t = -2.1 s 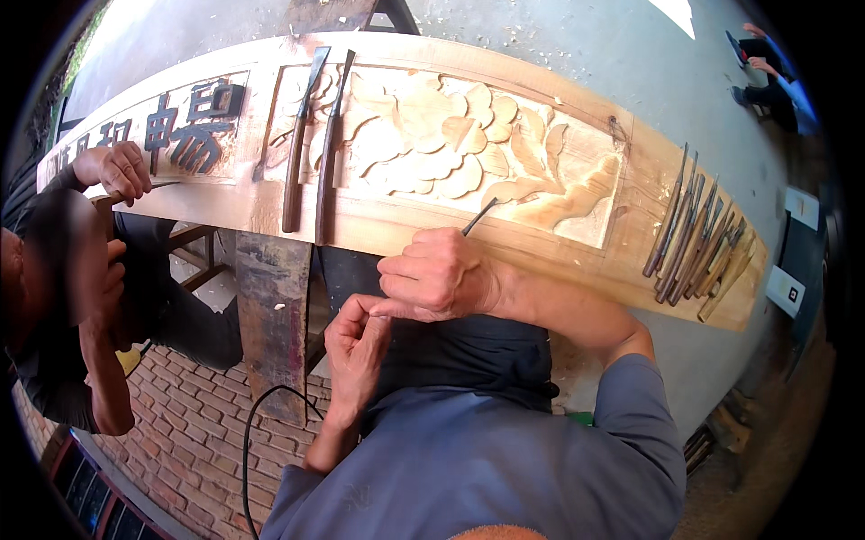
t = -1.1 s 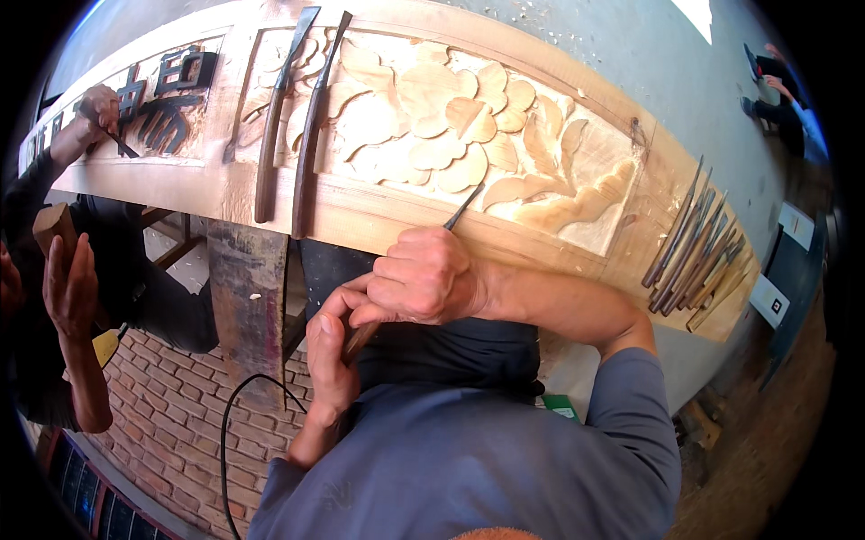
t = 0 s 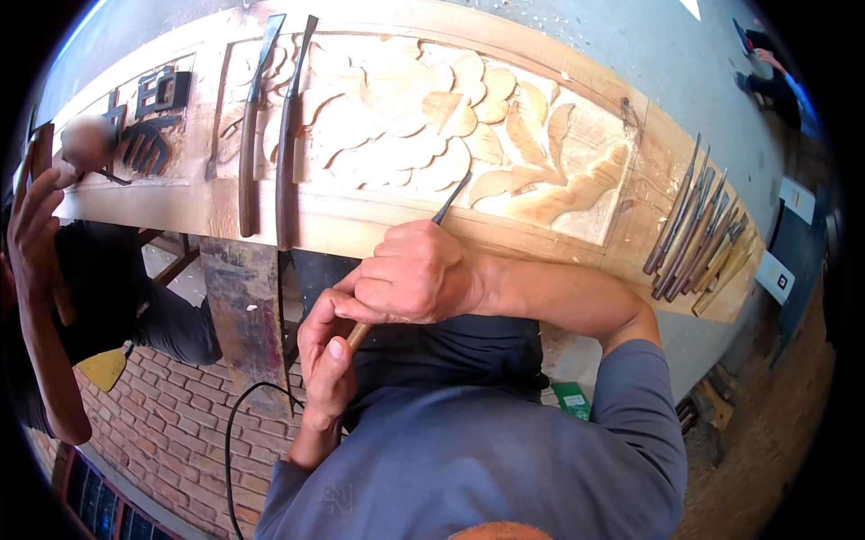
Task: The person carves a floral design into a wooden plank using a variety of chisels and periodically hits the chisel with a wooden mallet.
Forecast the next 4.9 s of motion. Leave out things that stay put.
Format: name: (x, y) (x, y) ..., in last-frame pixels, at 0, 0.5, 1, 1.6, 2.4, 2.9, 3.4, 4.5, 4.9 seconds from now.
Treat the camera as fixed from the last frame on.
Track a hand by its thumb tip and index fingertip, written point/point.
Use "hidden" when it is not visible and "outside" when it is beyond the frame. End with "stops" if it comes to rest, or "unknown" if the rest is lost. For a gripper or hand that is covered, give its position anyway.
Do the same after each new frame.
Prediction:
narrow chisel with long brown wooden handle: (407, 263) (405, 247) (419, 266) (466, 288) (552, 272) (558, 272) (558, 257) (544, 259) (565, 278)
left hand: (330, 338)/(370, 320) (322, 299)/(368, 303) (350, 355)/(394, 329) (375, 396)/(429, 331) (499, 211)/(515, 175) (493, 214)/(517, 177) (498, 210)/(512, 169) (505, 206)/(510, 170) (508, 223)/(530, 191)
right hand: (344, 297)/(379, 292) (343, 286)/(389, 280) (363, 322)/(406, 301) (402, 357)/(449, 316) (591, 447)/(544, 325) (627, 368)/(554, 307) (645, 349)/(563, 293) (571, 284)/(533, 283) (616, 367)/(554, 317)

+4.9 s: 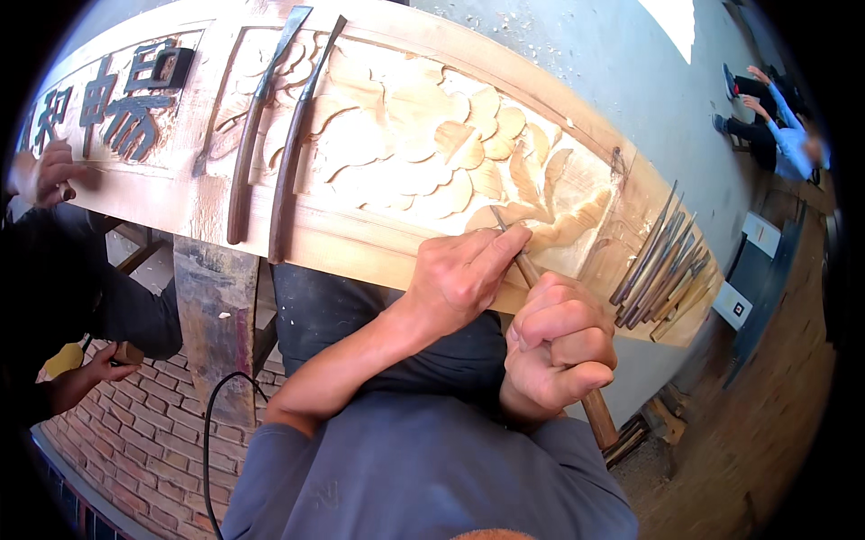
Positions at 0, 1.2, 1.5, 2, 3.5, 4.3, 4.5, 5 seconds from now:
narrow chisel with long brown wooden handle: (554, 313) (535, 300) (554, 314) (548, 304) (554, 296) (549, 299) stops
left hand: (497, 255)/(524, 229) (501, 254)/(514, 215) (504, 257)/(524, 229) (498, 249)/(519, 221) (501, 245)/(517, 211) stops
right hand: (606, 393)/(546, 348) (580, 350)/(525, 324) (610, 398)/(543, 348) (600, 381)/(538, 332) (630, 348)/(558, 329) (608, 366)/(541, 330) stops

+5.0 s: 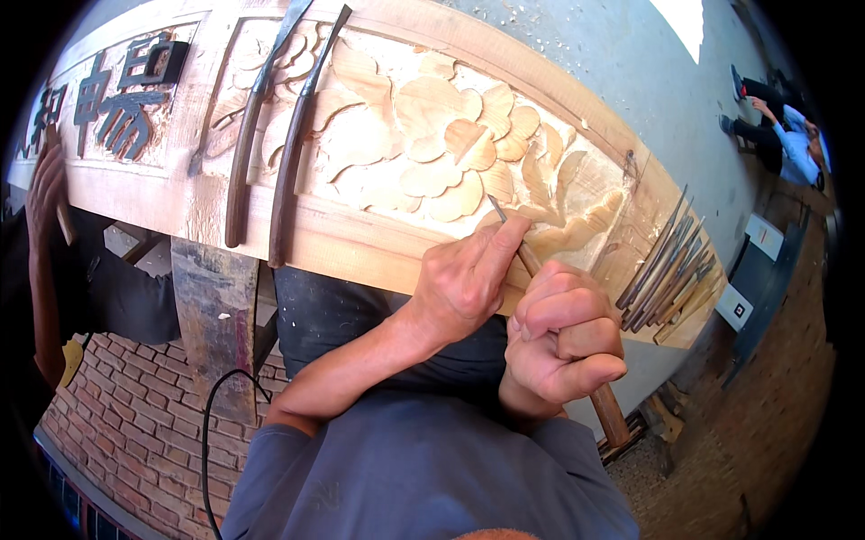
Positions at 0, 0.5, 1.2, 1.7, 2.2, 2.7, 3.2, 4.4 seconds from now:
narrow chisel with long brown wooden handle: (558, 308) (565, 289) (555, 313) (568, 298) (586, 284) (583, 313) (570, 292) (584, 296)
left hand: (502, 253)/(525, 212) (499, 243)/(515, 196) (503, 249)/(524, 217) (506, 243)/(521, 207) (514, 226)/(530, 200) (528, 280)/(563, 251) (520, 267)/(551, 238) (522, 264)/(549, 228)
right hand: (625, 384)/(554, 342) (614, 285)/(555, 306) (609, 452)/(561, 358) (640, 413)/(568, 341) (672, 257)/(573, 289) (667, 404)/(615, 353) (628, 324)/(579, 288) (584, 302)/(592, 279)

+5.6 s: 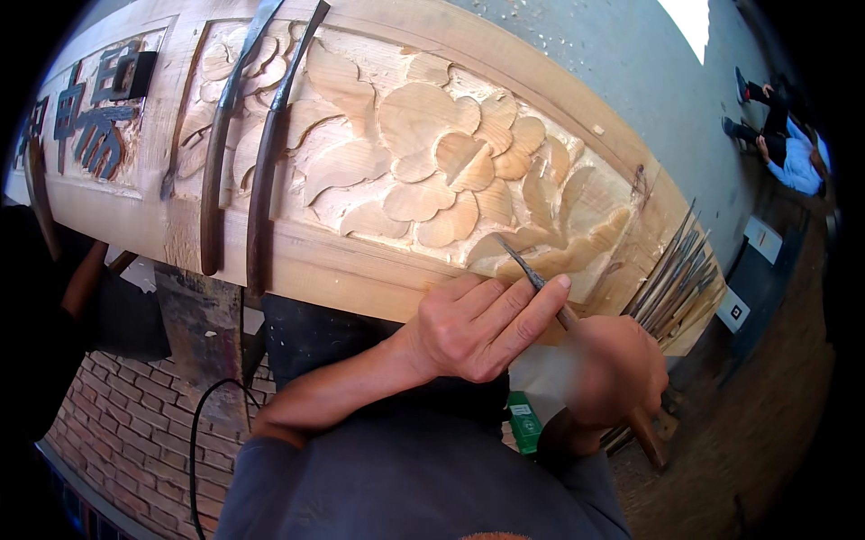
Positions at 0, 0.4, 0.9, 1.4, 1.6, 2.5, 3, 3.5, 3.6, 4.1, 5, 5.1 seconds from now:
narrow chisel with long brown wooden handle: (585, 337) (590, 331) (573, 354) (480, 403) (453, 410) (274, 408) (318, 283) (329, 253) (331, 248) (353, 254) (385, 159) (387, 160)
wooden mallet: (695, 319) (695, 319) (695, 319) (695, 319) (695, 319) (695, 319) (695, 319) (697, 311) (697, 310) (719, 360) (575, 307) (575, 308)
left hand: (526, 303)/(558, 275) (521, 286)/(545, 260) (506, 281)/(537, 259) (438, 361)/(441, 359) (429, 368)/(439, 369) (383, 410)/(387, 386) (387, 313)/(390, 305) (387, 279)/(387, 276) (384, 276)/(383, 272) (405, 276)/(401, 254) (468, 215)/(456, 207) (468, 216)/(457, 208)
right hand: (581, 348)/(592, 318) (577, 336)/(587, 297) (548, 344)/(567, 338) (448, 415)/(466, 421) (418, 445)/(436, 449) (500, 449)/(515, 438) (669, 325)/(675, 324) (661, 313)/(665, 318) (662, 313)/(667, 319) (684, 335)/(673, 332) (540, 313)/(538, 288) (538, 313)/(537, 289)

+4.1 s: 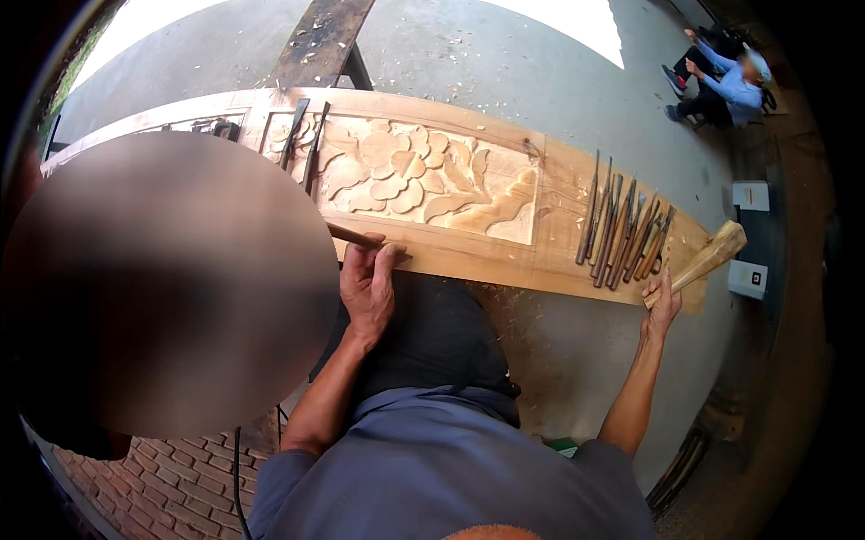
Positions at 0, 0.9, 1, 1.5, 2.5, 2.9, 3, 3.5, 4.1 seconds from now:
narrow chisel with long brown wooden handle: (351, 236) (361, 179) (361, 179) (423, 183) (384, 167) (400, 167) (404, 169) (450, 173) (402, 159)
wooden mallet: (700, 263) (492, 225) (493, 226) (513, 202) (540, 155) (517, 157) (512, 157) (496, 126) (534, 137)
left hand: (385, 247)/(380, 234) (410, 197)/(402, 195) (410, 197)/(403, 195) (425, 200)/(418, 192) (412, 191)/(401, 195) (420, 196)/(408, 200) (419, 197)/(414, 192) (428, 200)/(424, 191) (421, 192)/(412, 191)
right hand: (662, 270)/(654, 276) (492, 264)/(489, 252) (491, 264)/(488, 254) (502, 236)/(518, 216) (526, 173)/(581, 107) (513, 180)/(561, 110) (511, 179)/(559, 108) (540, 144)/(531, 83) (539, 164)/(574, 99)

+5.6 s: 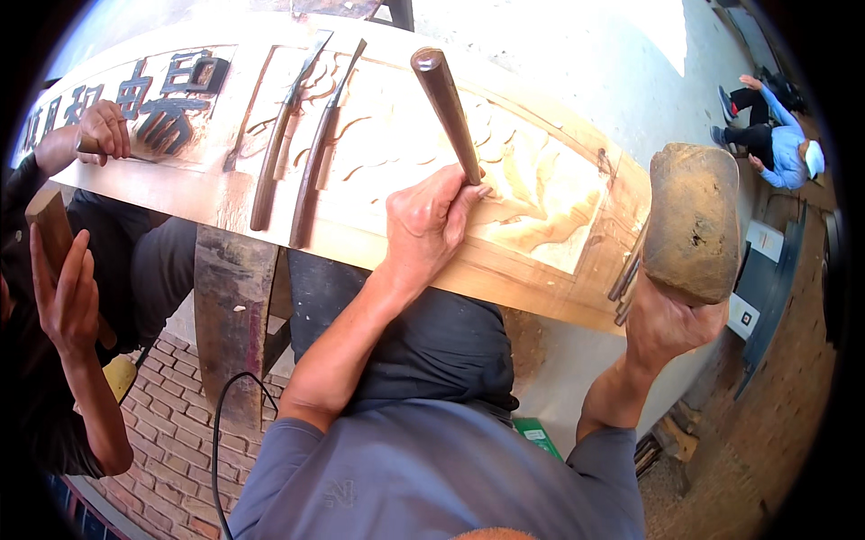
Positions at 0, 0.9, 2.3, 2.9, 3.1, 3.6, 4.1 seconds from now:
narrow chisel with long brown wooden handle: (458, 135) (545, 178) (539, 211) (503, 178) (486, 171) (514, 208) (332, 141)
wooden mallet: (691, 232) (677, 198) (752, 310) (739, 289) (734, 281) (742, 301) (630, 252)
left hand: (477, 185)/(473, 176) (490, 201)/(497, 187) (490, 204)/(503, 193) (486, 197)/(491, 189) (486, 194)/(489, 187) (488, 204)/(503, 191) (413, 166)/(409, 156)
right hand: (622, 232)/(715, 194) (677, 208)/(746, 178) (668, 227)/(730, 195) (695, 257)/(771, 255) (698, 253)/(774, 253) (680, 258)/(747, 247) (601, 246)/(632, 231)

